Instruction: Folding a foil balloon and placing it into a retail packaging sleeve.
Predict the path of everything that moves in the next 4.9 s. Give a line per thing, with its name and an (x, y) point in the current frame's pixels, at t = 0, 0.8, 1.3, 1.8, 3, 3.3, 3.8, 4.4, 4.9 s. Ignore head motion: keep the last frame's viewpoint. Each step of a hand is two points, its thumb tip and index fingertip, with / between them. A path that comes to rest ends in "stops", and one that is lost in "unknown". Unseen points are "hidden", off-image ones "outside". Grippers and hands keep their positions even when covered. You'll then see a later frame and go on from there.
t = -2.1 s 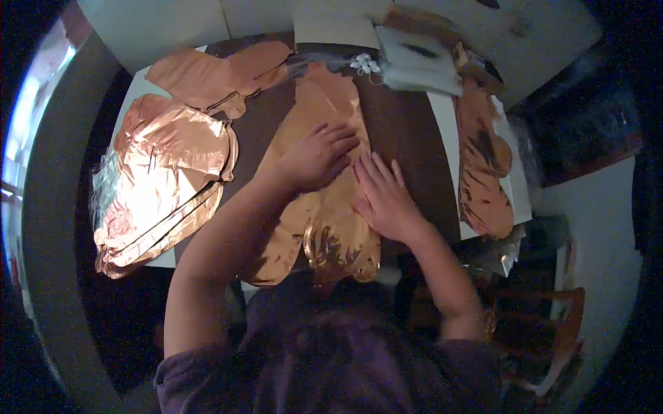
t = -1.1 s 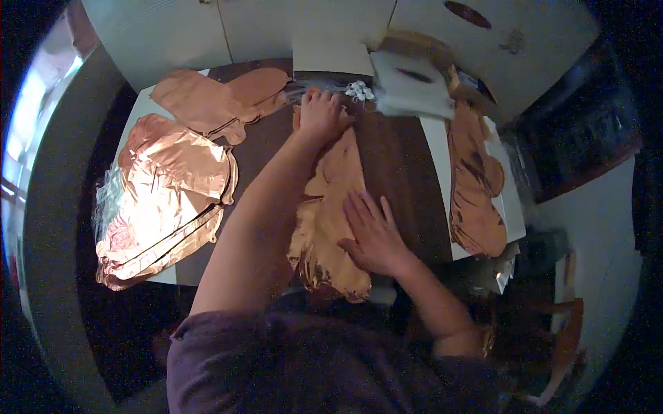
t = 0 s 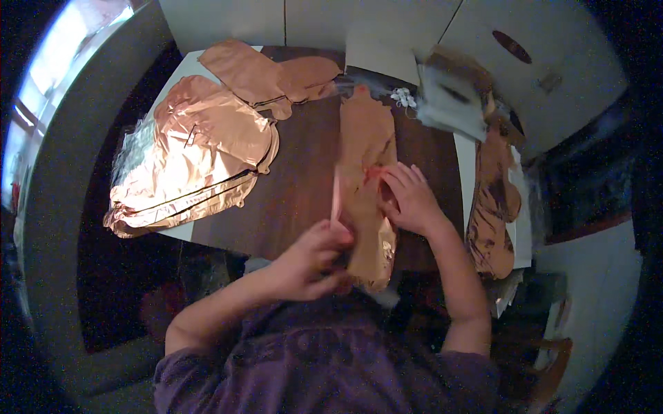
left hand: (341, 279)/(341, 268) (350, 198)/(342, 154) (347, 195)/(340, 152) (338, 189)/(341, 150) (354, 188)/(349, 152) (353, 202)/(345, 156) (352, 201)/(340, 156) (355, 202)/(345, 156) (343, 187)/(346, 148)
right hand: (382, 202)/(385, 171) (382, 203)/(383, 175) (377, 209)/(376, 182) (326, 257)/(329, 225) (374, 218)/(380, 189) (369, 216)/(375, 183) (366, 215)/(373, 183) (369, 213)/(374, 184) (336, 233)/(343, 220)

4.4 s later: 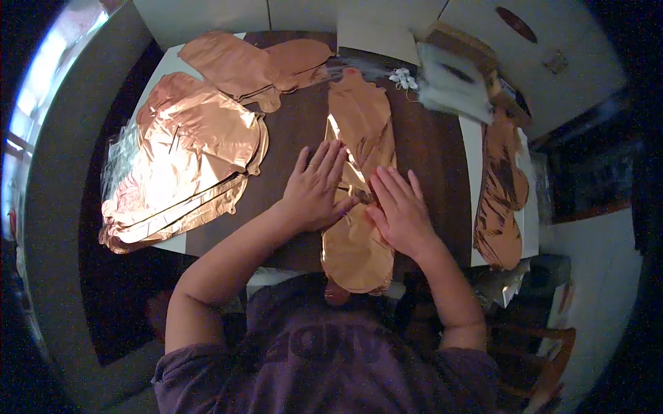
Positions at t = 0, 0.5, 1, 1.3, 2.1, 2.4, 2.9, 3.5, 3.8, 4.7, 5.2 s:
left hand: (354, 197)/(341, 148) (341, 181)/(342, 140) (330, 186)/(340, 146) (329, 186)/(339, 146) (338, 150)/(335, 111) (344, 184)/(334, 140) (347, 187)/(337, 142) (349, 185)/(337, 141) (355, 170)/(338, 128) (353, 149)/(341, 123) (360, 173)/(342, 131)
right hand: (370, 209)/(374, 177) (335, 234)/(342, 219) (323, 239)/(324, 211) (321, 246)/(322, 216) (321, 245)/(322, 217) (342, 228)/(345, 208) (320, 253)/(321, 226) (317, 257)/(320, 225) (318, 259)/(321, 225) (319, 255)/(321, 224) (379, 178)/(387, 149)

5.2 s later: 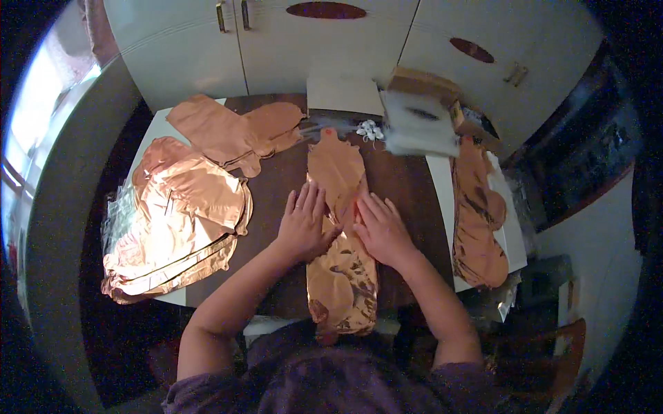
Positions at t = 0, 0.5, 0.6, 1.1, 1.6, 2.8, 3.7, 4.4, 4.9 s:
copper foil letter balloon: (341, 228) (343, 230) (344, 229) (341, 233) (340, 231) (340, 231) (345, 224) (347, 230) (347, 256)
printed FALL packaging card: (344, 94) (344, 94) (344, 94) (344, 94) (344, 94) (344, 94) (344, 94) (384, 103) (346, 215)
left hand: (339, 224)/(319, 187) (343, 230)/(321, 190) (344, 231)/(322, 190) (342, 232)/(321, 190) (343, 234)/(323, 191) (338, 243)/(328, 199) (342, 254)/(327, 211) (334, 237)/(310, 197) (318, 248)/(322, 217)

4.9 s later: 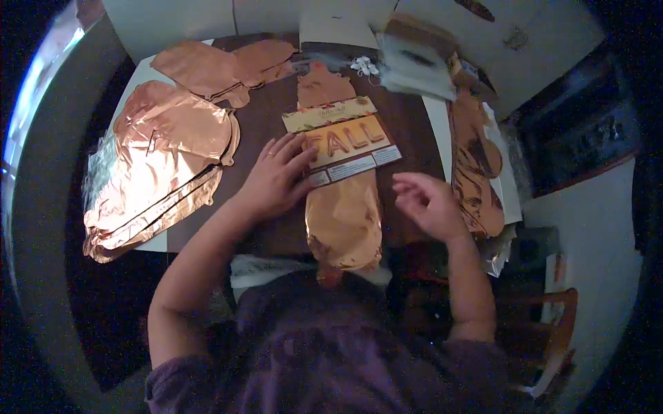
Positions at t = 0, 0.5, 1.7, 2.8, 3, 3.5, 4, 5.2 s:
copper foil letter balloon: (340, 191) (345, 201) (344, 217) (366, 183) (365, 177) (370, 123) (370, 123) (368, 175)
printed FALL packaging card: (341, 142) (342, 153) (337, 181) (358, 183) (361, 175) (355, 192) (354, 200) (360, 201)
left hand: (310, 180)/(314, 146) (304, 187)/(310, 157) (307, 236)/(308, 207) (339, 261)/(353, 209) (339, 263)/(359, 216) (281, 221)/(286, 197) (336, 213)/(347, 182) (329, 200)/(341, 155)
right hand: (392, 201)/(389, 179) (371, 238)/(361, 215) (368, 230)/(372, 208) (392, 154)/(394, 144) (399, 149)/(400, 146) (412, 167)/(409, 165) (387, 161)/(395, 148) (379, 198)/(369, 179)

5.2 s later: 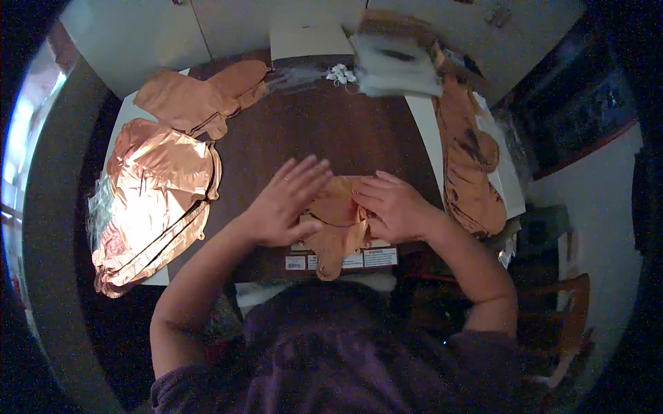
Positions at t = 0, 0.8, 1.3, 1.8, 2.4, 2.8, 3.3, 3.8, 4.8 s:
copper foil letter balloon: (338, 207) (336, 204) (338, 226) (340, 250) (347, 222) (336, 220) (336, 219) (333, 201) (332, 196)
printed FALL packaging card: (341, 226) (340, 229) (342, 236) (344, 244) (359, 225) (353, 227) (355, 228) (351, 217) (348, 216)
left hand: (315, 223)/(322, 176) (322, 244)/(328, 192) unknown
right hand: (367, 214)/(356, 195) (341, 232)/(354, 185) (352, 283)/(356, 221) (374, 261)/(370, 241) (366, 247)/(354, 242) (361, 239)/(363, 214) (356, 246)/(357, 203) unknown

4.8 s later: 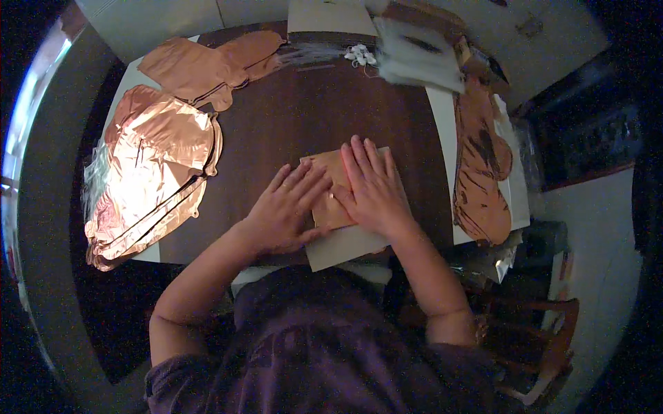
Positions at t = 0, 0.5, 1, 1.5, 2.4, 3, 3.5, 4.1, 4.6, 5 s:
copper foil letter balloon: (340, 188) (349, 208) (358, 228) (350, 224) (328, 212) (322, 203) (327, 203) (340, 210) (339, 213) (337, 219)
printed FALL packaging card: (352, 206) (351, 224) (350, 241) (342, 235) (336, 215) (330, 218) (330, 216) (335, 224) (339, 224) (336, 231)
right hand: (337, 185)/(350, 144) (412, 241)/(417, 242) (392, 271)/(384, 264) (384, 264)/(371, 262) (332, 197)/(342, 162) (324, 206)/(342, 161) (332, 205)/(346, 161) (393, 262)/(398, 268) (379, 259)/(370, 254) (350, 253)/(346, 254)

